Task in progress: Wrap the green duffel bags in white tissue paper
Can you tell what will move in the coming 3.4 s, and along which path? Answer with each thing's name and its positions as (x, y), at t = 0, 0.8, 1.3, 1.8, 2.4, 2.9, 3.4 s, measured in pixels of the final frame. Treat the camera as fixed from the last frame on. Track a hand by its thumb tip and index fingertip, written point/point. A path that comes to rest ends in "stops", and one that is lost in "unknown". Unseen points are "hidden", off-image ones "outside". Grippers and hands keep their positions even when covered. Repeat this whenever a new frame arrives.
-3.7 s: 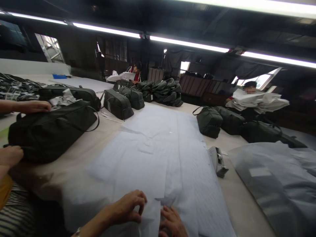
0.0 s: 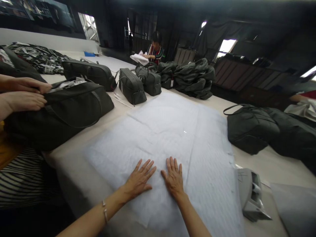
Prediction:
white tissue paper sheet: (156, 145) (162, 146) (156, 150) stops
left hand: (153, 187)/(157, 169) (157, 185)/(161, 168) (135, 218)/(145, 192) (143, 233)/(153, 212) (140, 216)/(153, 206) (139, 226)/(152, 215) (146, 225)/(152, 215)
right hand: (164, 169)/(169, 158) (175, 182)/(177, 166) outside/(166, 219) outside/(169, 220) (272, 208)/(267, 211) unknown

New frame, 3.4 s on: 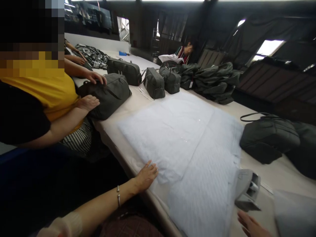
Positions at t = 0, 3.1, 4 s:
left hand: (154, 176)/(158, 173) (159, 171)/(162, 170) (161, 170)/(162, 170)
right hand: (228, 202)/(228, 204) (220, 191)/(222, 195) (170, 156)/(172, 162)

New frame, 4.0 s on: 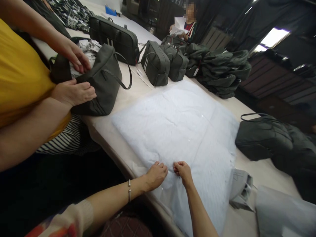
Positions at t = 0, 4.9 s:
left hand: (165, 174)/(166, 173) (219, 164)/(217, 157)

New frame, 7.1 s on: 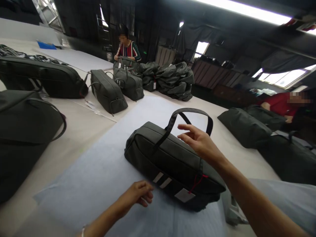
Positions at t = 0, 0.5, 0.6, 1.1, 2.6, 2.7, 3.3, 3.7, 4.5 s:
green duffel bag with white stripes and tag: (172, 168) (173, 168) (173, 166) (164, 184) (171, 182) (171, 181) (161, 179) (161, 171) (166, 172)
left hand: (150, 186)/(151, 191) (165, 155)/(165, 143) (165, 147)/(162, 131) (160, 152)/(164, 143) (180, 121)/(176, 118) (163, 117)/(159, 114) (143, 145)/(138, 148) (147, 140)/(149, 141) (151, 140)/(152, 127)
right hand: (181, 135)/(179, 129) (193, 183)/(202, 187) (189, 182)/(197, 185) unknown

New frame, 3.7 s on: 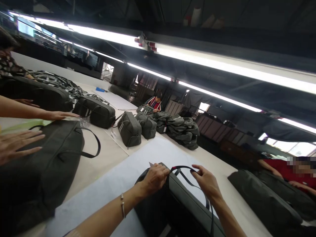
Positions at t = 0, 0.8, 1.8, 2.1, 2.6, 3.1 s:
green duffel bag with white stripes and tag: (178, 207) (183, 206) (186, 214) (184, 210) (187, 203) (194, 217)
left hand: (166, 177)/(167, 178) (173, 174)/(173, 165) (177, 182)/(174, 177) (175, 176)/(173, 174) (174, 167)/(175, 162) (204, 208)/(209, 202)
right hand: (193, 170)/(192, 166) (204, 168)/(198, 161) (212, 197)/(209, 198) (208, 180)/(198, 187) (202, 188)/(201, 188) (214, 193)/(208, 191)

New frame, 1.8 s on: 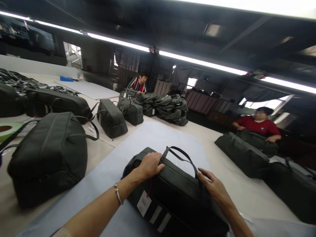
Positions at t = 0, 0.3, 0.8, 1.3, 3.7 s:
green duffel bag with white stripes and tag: (173, 197) (171, 194) (172, 190) (178, 205) (160, 185)
left hand: (163, 166)/(161, 161) (161, 160)/(159, 158) (160, 150)/(161, 145) (192, 187)/(197, 179) (123, 156)/(124, 162)
right hand: (200, 172)/(198, 171) (196, 155)/(187, 162) (188, 168)/(188, 167) (201, 171)/(195, 169) (211, 193)/(200, 193)

